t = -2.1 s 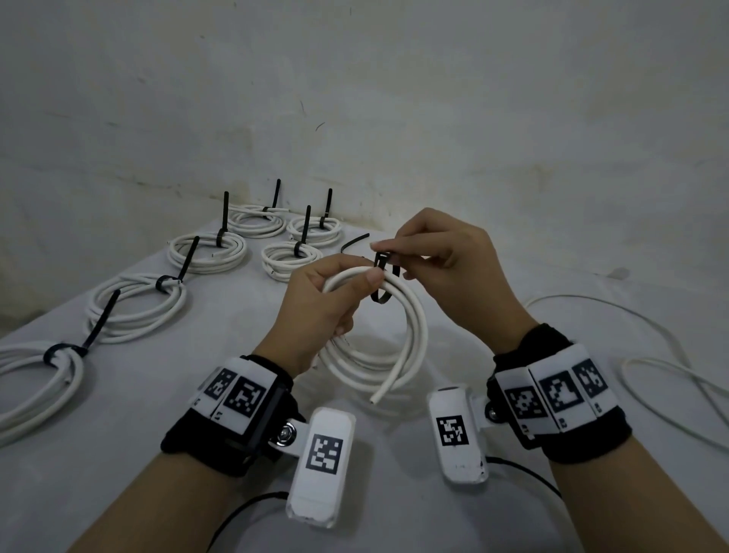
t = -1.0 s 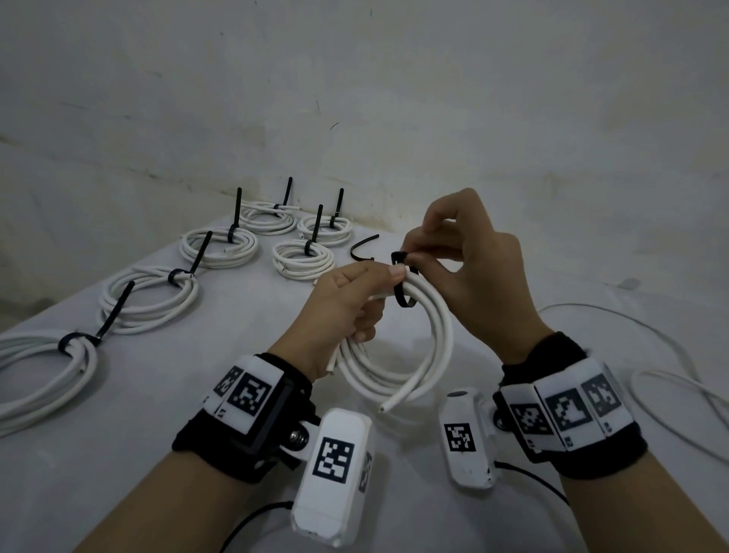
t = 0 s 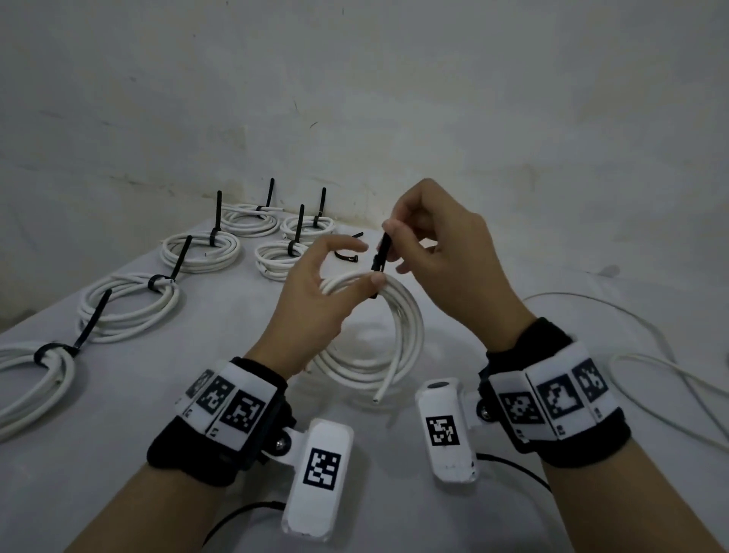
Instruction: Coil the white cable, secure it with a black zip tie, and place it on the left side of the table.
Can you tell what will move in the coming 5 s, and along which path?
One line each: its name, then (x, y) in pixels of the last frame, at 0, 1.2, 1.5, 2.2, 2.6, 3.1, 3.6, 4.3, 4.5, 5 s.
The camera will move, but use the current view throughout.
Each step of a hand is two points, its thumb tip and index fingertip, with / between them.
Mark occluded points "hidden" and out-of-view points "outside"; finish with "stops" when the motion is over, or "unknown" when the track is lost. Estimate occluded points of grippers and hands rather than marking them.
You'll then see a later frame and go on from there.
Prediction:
white cable coil with black zip tie: (368, 331) (374, 327) (352, 287) (374, 264) (372, 263) (351, 254) (349, 250) (356, 269) (384, 295) (388, 300)
left hand: (383, 268)/(368, 250) (375, 266)/(385, 248) (324, 244)/(338, 233) (378, 298)/(366, 273) (354, 256)/(364, 269) (319, 241)/(337, 257) (321, 238)/(337, 252) (324, 239)/(345, 263) (355, 256)/(367, 285) (357, 257)/(369, 285)
right hand: (387, 224)/(396, 223) (389, 227)/(403, 230) (373, 302)/(353, 253) (392, 262)/(386, 255) (387, 260)/(379, 243) (369, 295)/(374, 282) (359, 292)/(372, 283) (374, 250)/(395, 225) (394, 229)/(400, 224) (405, 219)/(413, 219)

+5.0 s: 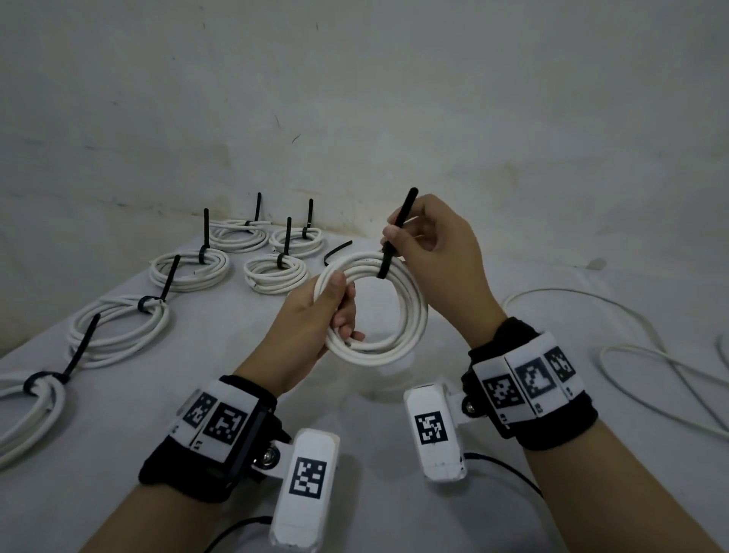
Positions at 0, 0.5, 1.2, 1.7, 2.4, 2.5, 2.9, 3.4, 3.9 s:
white cable coil with black zip tie: (371, 308) (350, 286) (361, 296) (348, 292) (340, 281) (339, 278) (253, 307) (231, 327) (235, 328)
left hand: (339, 266)/(354, 293) (313, 254)/(339, 277) (325, 257)/(348, 286) (308, 248)/(335, 281) (304, 250)/(321, 251) (315, 264)/(312, 243) (216, 298)/(221, 275) (261, 296)/(216, 292) (278, 289)/(259, 267)
right hand: (385, 226)/(394, 226) (365, 313)/(361, 296) (373, 335)/(369, 295) (364, 239)/(367, 224) (368, 236)/(369, 255) (378, 241)/(374, 261) (377, 315)/(367, 317) (371, 329)/(363, 321) (391, 296)/(383, 297)

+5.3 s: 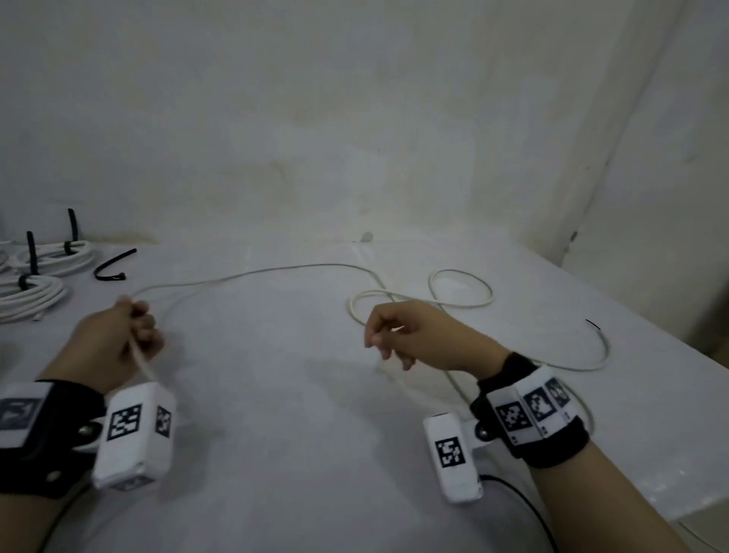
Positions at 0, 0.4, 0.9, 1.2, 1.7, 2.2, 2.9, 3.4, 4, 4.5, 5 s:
long white cable: (410, 299) (392, 297) (378, 299) (377, 302) (365, 296) (339, 296) (326, 301) (336, 319) (324, 321) (323, 304) (299, 297)
left hand: (130, 296)/(134, 304) (206, 286)/(198, 294) (234, 285)/(249, 305) (252, 289)/(248, 335) (154, 251)/(174, 261) (68, 235)/(77, 257) (244, 278)/(263, 321) (248, 281)/(250, 320) (242, 292)/(263, 300) (231, 286)/(259, 288) (158, 262)/(185, 247)
right hand: (376, 336)/(373, 344) (306, 350)/(300, 353) (265, 329)/(271, 320) (268, 290)/(265, 292) (297, 286)/(290, 282) (283, 305)/(274, 315) (265, 291)/(259, 272) (281, 283)/(285, 321) (287, 284)/(284, 322) (293, 291)/(292, 324) (316, 311)/(303, 301)

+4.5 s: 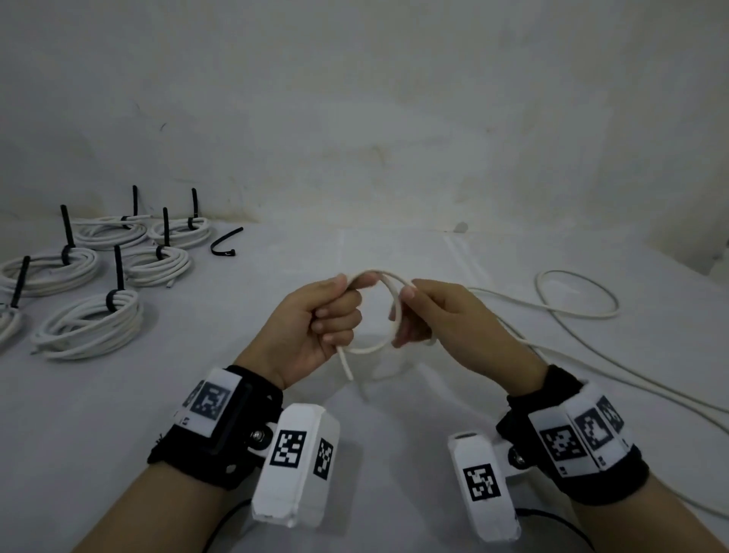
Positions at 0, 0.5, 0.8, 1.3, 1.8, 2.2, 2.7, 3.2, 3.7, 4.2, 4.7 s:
long white cable: (467, 308) (439, 295) (445, 306) (433, 325) (419, 326) (420, 332) (416, 317) (416, 298) (411, 309) (402, 316) (369, 300)
left hand: (345, 273)/(374, 278) (279, 243)/(306, 230) (301, 249)/(329, 238) (378, 294)/(408, 300) (373, 276)/(386, 300) (388, 288)/(374, 304) (390, 331)/(408, 365) (376, 303)/(380, 301) (357, 267)/(372, 276) (377, 275)/(397, 270) (336, 263)/(357, 269)
right hand: (404, 283)/(400, 319) (423, 306)/(411, 295) (399, 328)/(369, 328) (395, 299)/(416, 292) (409, 271)/(391, 307) (414, 261)/(415, 308) (437, 246)/(445, 298) (467, 245)/(454, 295) (433, 258)/(440, 307) (422, 263)/(428, 313) (406, 286)/(395, 253)

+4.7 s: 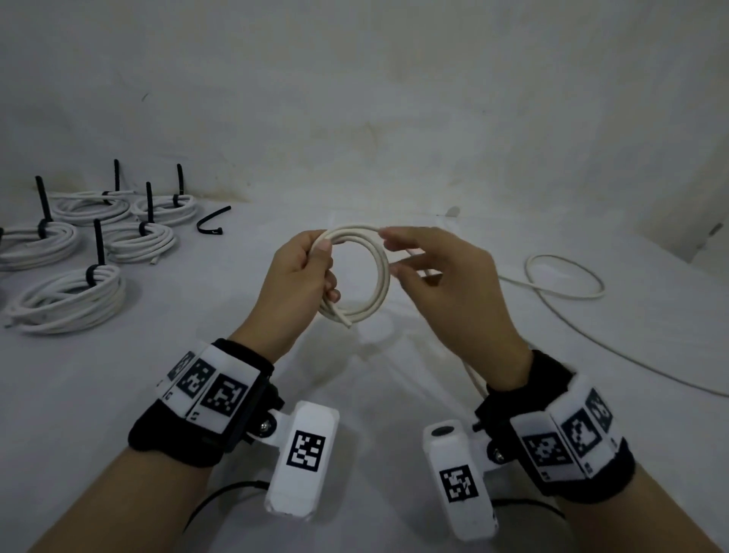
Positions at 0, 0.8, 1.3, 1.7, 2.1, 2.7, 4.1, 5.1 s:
long white cable: (359, 276) (388, 276) (416, 244) (429, 239) (424, 234) (417, 247) (370, 282) (353, 312)
left hand: (326, 238)/(348, 244) (344, 241)/(383, 257) (429, 372)/(433, 364) (383, 294)/(387, 294) (364, 262)/(366, 260) (351, 265)/(353, 264) (319, 230)/(332, 213) (358, 244)/(355, 280)
right hand: (397, 261)/(387, 227) (425, 224)/(406, 266) (476, 210)/(446, 247) (491, 207)/(457, 240) (490, 205)/(456, 237) (470, 217)/(439, 251) (410, 240)/(399, 280) (367, 261)/(364, 247)

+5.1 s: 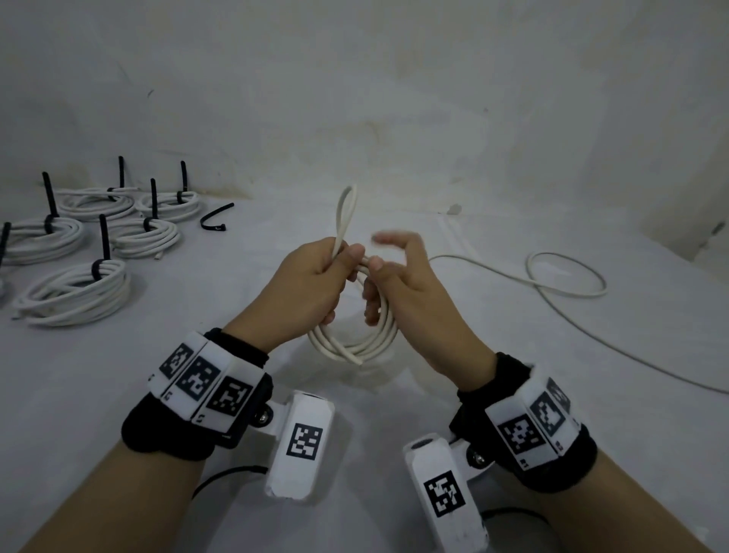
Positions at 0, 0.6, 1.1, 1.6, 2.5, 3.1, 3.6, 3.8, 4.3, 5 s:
long white cable: (354, 306) (366, 291) (369, 268) (374, 270) (361, 267) (383, 283) (392, 287) (411, 273) (419, 275) (397, 286)
left hand: (360, 239)/(356, 275) (356, 226)/(358, 263) (352, 224)/(362, 205) (345, 215)/(368, 246) (326, 207)/(330, 247) (357, 224)/(355, 265) (366, 223)/(385, 271) (367, 275)/(362, 305) (360, 267)/(356, 251) (367, 253)/(382, 255)
right hand: (369, 256)/(365, 242) (380, 278)/(385, 253) (394, 249)/(381, 251) (418, 227)/(377, 249) (399, 247)/(370, 236) (424, 227)/(412, 278) (429, 220)/(438, 277) (458, 212)/(457, 272) (472, 224)/(462, 277) (435, 233)/(436, 284)

